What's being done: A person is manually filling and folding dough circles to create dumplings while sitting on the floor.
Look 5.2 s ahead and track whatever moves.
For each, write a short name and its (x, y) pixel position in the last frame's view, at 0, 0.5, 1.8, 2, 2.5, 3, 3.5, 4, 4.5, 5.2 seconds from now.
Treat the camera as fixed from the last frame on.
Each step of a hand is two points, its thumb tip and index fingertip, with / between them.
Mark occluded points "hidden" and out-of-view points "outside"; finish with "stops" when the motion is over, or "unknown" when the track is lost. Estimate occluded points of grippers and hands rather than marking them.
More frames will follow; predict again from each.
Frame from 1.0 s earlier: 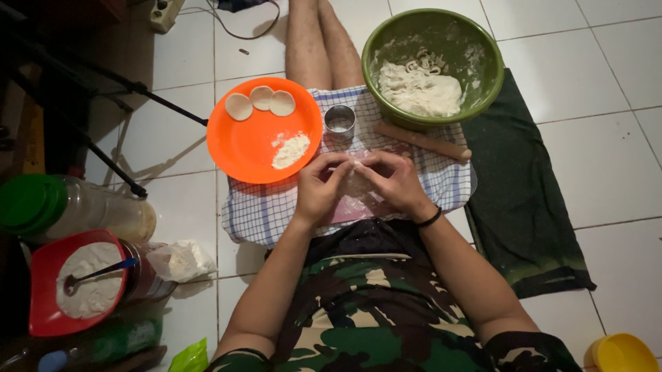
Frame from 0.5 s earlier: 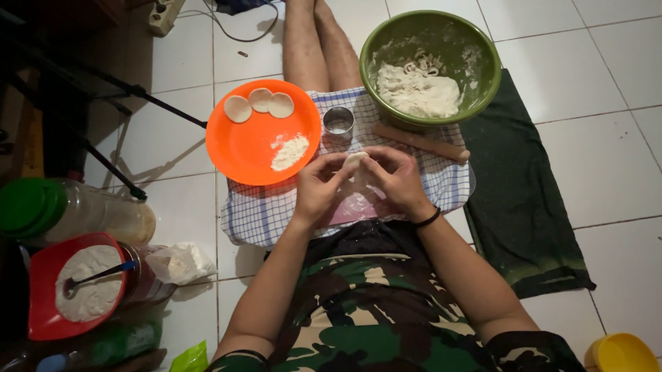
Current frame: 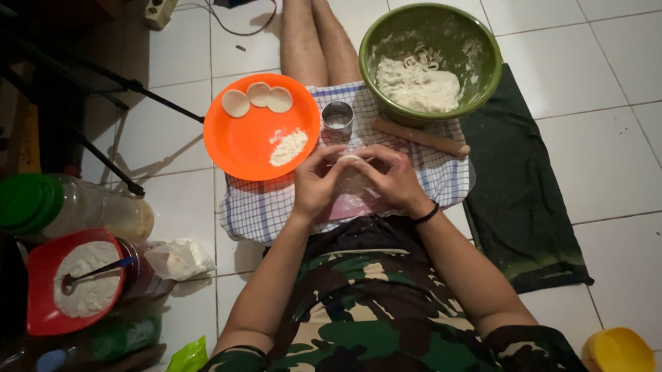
small flat dough circle: (351, 160) (365, 143) (356, 176) (355, 175) (358, 172) (354, 180) (371, 150) (347, 150) (341, 154) (332, 158)
left hand: (348, 159)/(341, 144) (324, 146)/(332, 149) (335, 149)/(339, 144) (336, 149)/(340, 144) (335, 149)/(339, 144) (337, 149)/(341, 143) (344, 151)/(343, 142) (343, 152)/(341, 146) (352, 167)/(353, 160) (353, 170)/(359, 167)
right hand: (350, 166)/(351, 159) (370, 143)/(372, 136) (361, 168)/(362, 161) (357, 167)/(359, 155) (368, 168)/(368, 160) (354, 181)/(360, 169) (374, 148)/(376, 141) (373, 193)/(370, 138) (328, 144)/(316, 135) (300, 143)/(304, 145)

